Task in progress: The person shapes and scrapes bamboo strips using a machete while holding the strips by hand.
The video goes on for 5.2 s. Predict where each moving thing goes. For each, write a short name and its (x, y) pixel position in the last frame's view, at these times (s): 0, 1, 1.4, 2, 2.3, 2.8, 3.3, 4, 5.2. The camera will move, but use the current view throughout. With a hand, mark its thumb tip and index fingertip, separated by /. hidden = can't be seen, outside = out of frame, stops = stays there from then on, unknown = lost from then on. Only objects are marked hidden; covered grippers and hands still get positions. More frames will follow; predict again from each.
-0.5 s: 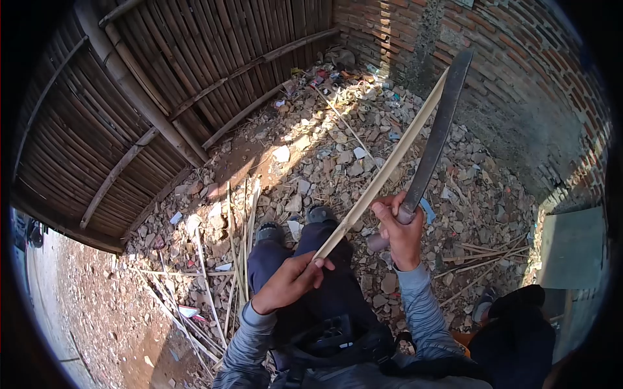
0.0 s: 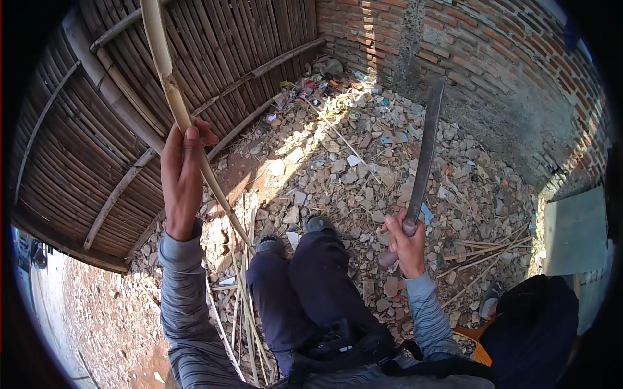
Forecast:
machete: (423, 175) (389, 149) (372, 153) (355, 139) (399, 156) (349, 183) (304, 182) (288, 182) (305, 188)
long flat bamboo strip: (187, 131) (246, 188) (244, 222) (239, 217) (268, 232) (307, 210) (302, 217) (304, 217) (287, 224)
left hand: (199, 127)/(213, 130) (328, 193)/(334, 187) (325, 257)/(295, 181) (73, 207)/(123, 229) (92, 280)/(150, 290) (247, 236)/(272, 256) (239, 234)/(268, 254) (243, 230)/(269, 252) (234, 229)/(259, 252)
right hand: (389, 218)/(399, 228) (363, 211)/(375, 217) (354, 207)/(364, 209) (351, 204)/(363, 206) (379, 223)/(391, 228) (357, 247)/(368, 247) (332, 244)/(340, 244) (329, 242)/(334, 235) (335, 244)/(343, 249)

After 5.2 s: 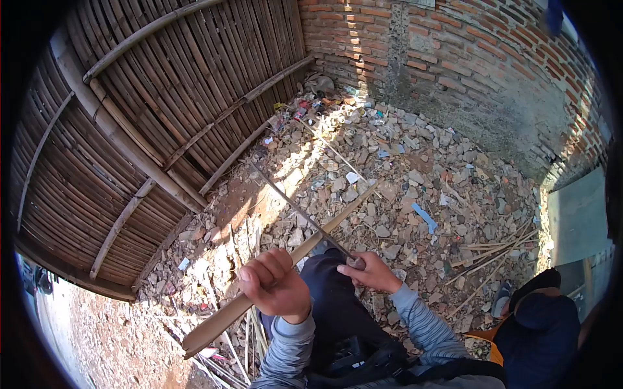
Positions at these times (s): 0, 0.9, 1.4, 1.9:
machete: (306, 216) (326, 207) (328, 207) (341, 225)
long flat bamboo strip: (290, 260) (301, 254) (310, 254) (304, 260)
left hand: (240, 269)/(265, 287) (245, 272)/(273, 287) (275, 300)/(284, 300) (280, 307)/(276, 303)
right hand: (339, 268)/(349, 272) (348, 255)/(355, 271) (348, 251)/(357, 268) (354, 258)/(364, 264)

